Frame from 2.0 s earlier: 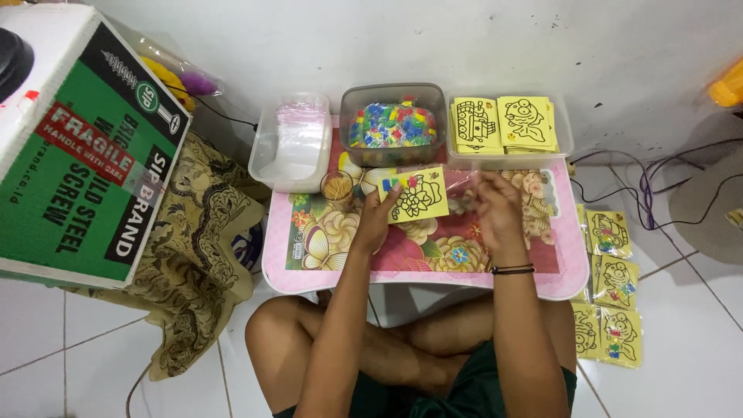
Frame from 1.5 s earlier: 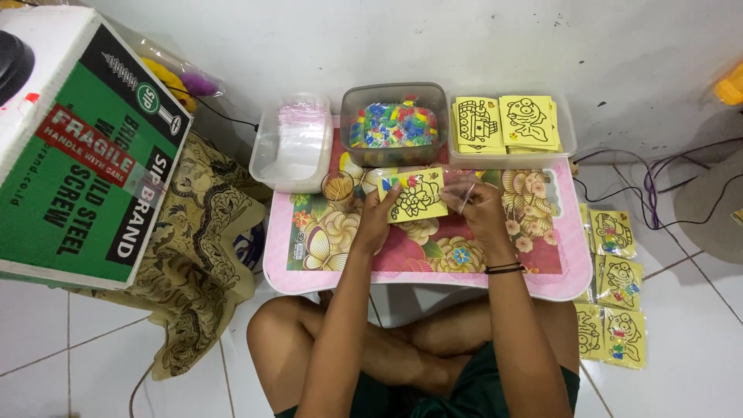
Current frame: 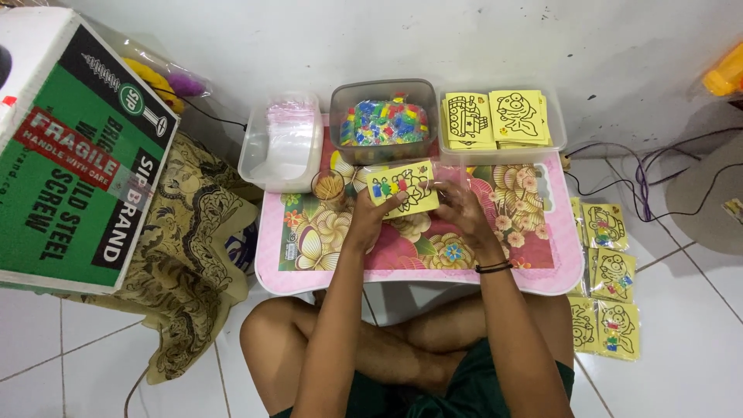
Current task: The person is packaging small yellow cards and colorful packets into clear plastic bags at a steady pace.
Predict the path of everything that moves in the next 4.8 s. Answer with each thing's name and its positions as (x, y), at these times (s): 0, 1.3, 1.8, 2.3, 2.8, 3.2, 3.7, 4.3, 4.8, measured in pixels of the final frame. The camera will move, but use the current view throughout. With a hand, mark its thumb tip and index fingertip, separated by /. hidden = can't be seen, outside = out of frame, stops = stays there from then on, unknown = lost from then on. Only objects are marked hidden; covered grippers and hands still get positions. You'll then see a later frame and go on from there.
clear bag with yellow cartoon card and colorful packet: (403, 190) (425, 202) (425, 206) (427, 214) (434, 214) (437, 214) (431, 211) (444, 209) (668, 299)
left hand: (403, 198)/(400, 185) (407, 197)/(399, 168) (401, 193)/(394, 163) (401, 191)/(404, 179) (402, 192)/(395, 183) (405, 191)/(401, 184) (403, 190)/(404, 191) (404, 190)/(406, 187) (397, 187)/(402, 185)
right hand: (435, 213)/(423, 185) (445, 186)/(448, 189) (438, 193)/(461, 158) (436, 193)/(441, 184) (441, 187)/(448, 184) (443, 183)/(452, 182) (439, 192)/(444, 179) (452, 190)/(469, 174) (682, 288)/(697, 290)

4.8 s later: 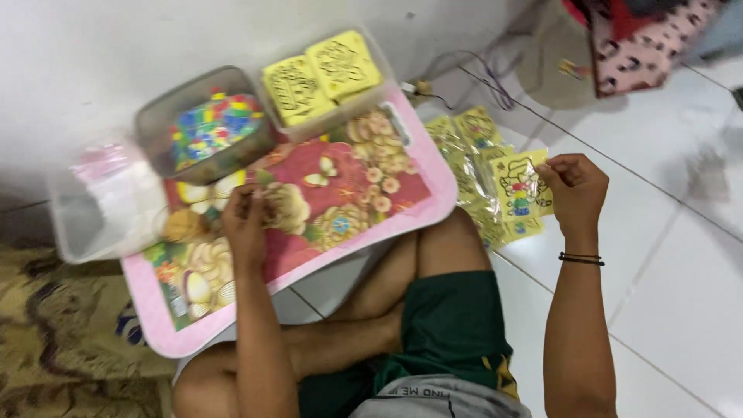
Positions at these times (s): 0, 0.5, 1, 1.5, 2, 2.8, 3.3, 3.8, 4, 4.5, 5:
clear bag with yellow cartoon card and colorful packet: (521, 186) (508, 267) stops
clear plastic bag: hidden hidden hidden hidden hidden (77, 212) (59, 212) (254, 186) (259, 194) (278, 223) (283, 218)
left hand: (257, 194)/(262, 189) (258, 189)/(264, 188) (263, 189)/(270, 187) (262, 193)/(268, 191) (255, 199)/(260, 195) (279, 210)/(272, 193) (275, 208)/(275, 198) (235, 215)/(262, 223) (226, 212)/(227, 187) (273, 206)/(274, 225) (274, 202)/(277, 214)
right hand: (538, 165)/(548, 162) (518, 257)/(524, 251) (513, 255)/(516, 249) (516, 199)/(524, 186) (255, 145)/(244, 129) (93, 262)/(118, 251) (76, 198)/(65, 196) (280, 161)/(279, 155) (295, 195)/(294, 195) (290, 195)/(294, 196) (295, 170)/(295, 172)

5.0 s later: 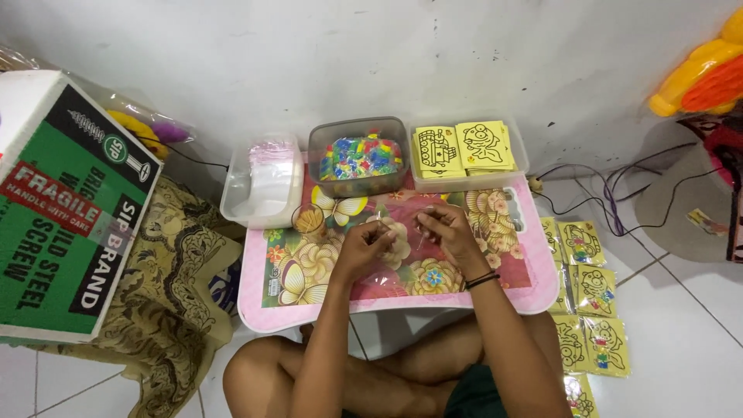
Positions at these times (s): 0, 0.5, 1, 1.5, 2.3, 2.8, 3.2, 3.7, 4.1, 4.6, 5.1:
clear plastic bag: (395, 250) (401, 233) (402, 231) (399, 234) (398, 240) (403, 246) (399, 256) (394, 265) (397, 256) (396, 233) (404, 222)
yellow fish card: (484, 145) (484, 145) (481, 148) (482, 148) (461, 157) (424, 195) (425, 212) (418, 234) (421, 237) (432, 222) (415, 219)
left hand: (395, 234)/(392, 244) (392, 230)/(396, 240) (393, 228)/(395, 240) (394, 229)/(395, 240) (398, 238)/(395, 243) (401, 246)/(398, 252) (402, 244)/(404, 249) (400, 246)/(400, 253) (368, 221)/(396, 244) (351, 216)/(390, 202) (386, 230)/(375, 203)
right hand: (420, 216)/(418, 217) (481, 167)/(479, 167) (489, 169)/(482, 156) (485, 160)/(481, 155) (492, 138)/(490, 134) (449, 181)/(448, 179) (444, 193)/(444, 190) (429, 214)/(426, 208) (429, 227)/(422, 207) (462, 235)/(450, 234) (447, 224)/(435, 216)

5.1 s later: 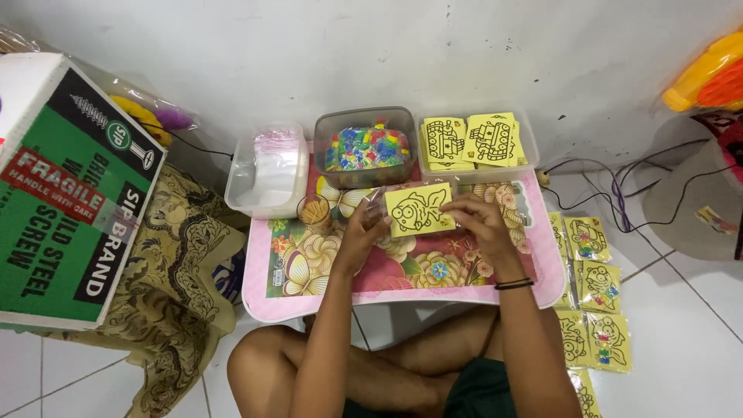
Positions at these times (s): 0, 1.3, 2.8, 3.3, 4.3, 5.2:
yellow fish card: (419, 210) (401, 206) (393, 214) stops
small colorful packet: hidden hidden hidden hidden (376, 138) (432, 141)
left hand: (390, 221)/(379, 193) (387, 214)/(384, 196) (371, 209)/(374, 196) stops
right hand: (453, 215)/(440, 207) (442, 201)/(446, 198) (466, 194)/(483, 185) (383, 147)/(376, 147) (393, 149)/(378, 153) (436, 127)/(436, 120)

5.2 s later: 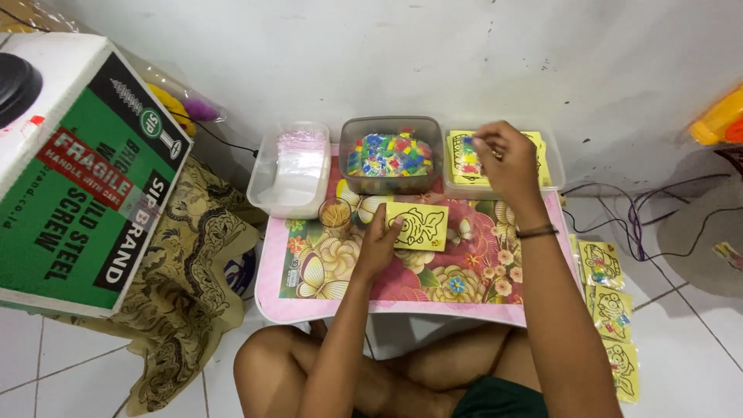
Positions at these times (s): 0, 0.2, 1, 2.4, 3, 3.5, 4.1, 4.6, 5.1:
clear plastic bag: (426, 228) (428, 227) (432, 229) (429, 232) (433, 233) (435, 234) stops
yellow fish card: (417, 226) (418, 226) (422, 228) (422, 230) (427, 233) stops
small colorful packet: (470, 156) (508, 195) (465, 229) (437, 230) (427, 225) stops
left hand: (398, 219)/(403, 208) (400, 217)/(404, 206) (402, 217)/(406, 208) (393, 219)/(400, 208) (421, 227)/(415, 213) (418, 229)/(415, 213) (405, 224)/(411, 212) (407, 221)/(414, 210) (411, 228)/(416, 214)
right hand: (476, 143)/(476, 135) (516, 182)/(529, 168) (478, 227)/(481, 221) (449, 227)/(446, 214) (434, 221)/(446, 226) (435, 233)/(438, 225) (435, 235)/(439, 224) (434, 230)/(439, 219) (441, 219)/(446, 216)

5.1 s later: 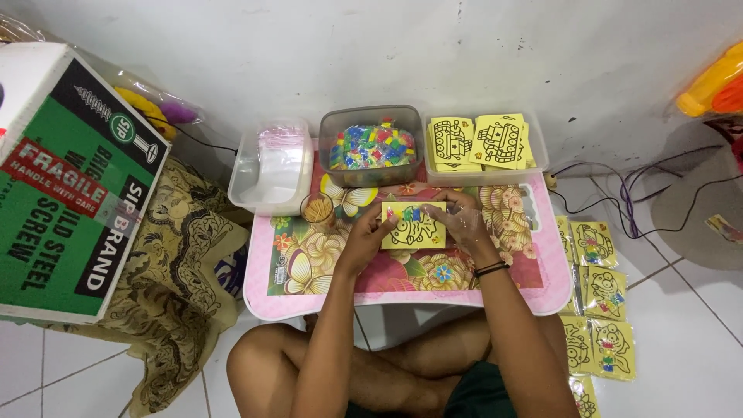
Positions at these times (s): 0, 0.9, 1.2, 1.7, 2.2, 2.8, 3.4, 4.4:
clear plastic bag: (420, 225) (388, 217) (416, 211) (418, 210) (423, 210) (404, 217) stops
yellow fish card: (413, 225) (385, 217) (410, 211) (410, 211) (413, 211) (395, 216) stops
small colorful packet: (409, 215) (390, 205) (395, 202) (397, 202) (401, 202) (386, 207) stops
thin wooden stick: hidden hidden hidden hidden (313, 211) (484, 204) (443, 204) hidden
left hand: (392, 218)/(397, 205) (371, 210)/(377, 197) (362, 215)/(367, 201) (366, 226)/(371, 209) (375, 226)/(380, 206) (370, 206)/(379, 201) (366, 203)/(376, 198) (367, 205)/(376, 194)
right hand: (420, 208)/(425, 205) (356, 205)/(350, 194) (317, 231)/(311, 220) (324, 233)/(318, 221) (327, 221)/(321, 218) (488, 203)/(490, 197) (462, 202)/(459, 195) (414, 225)/(411, 213)

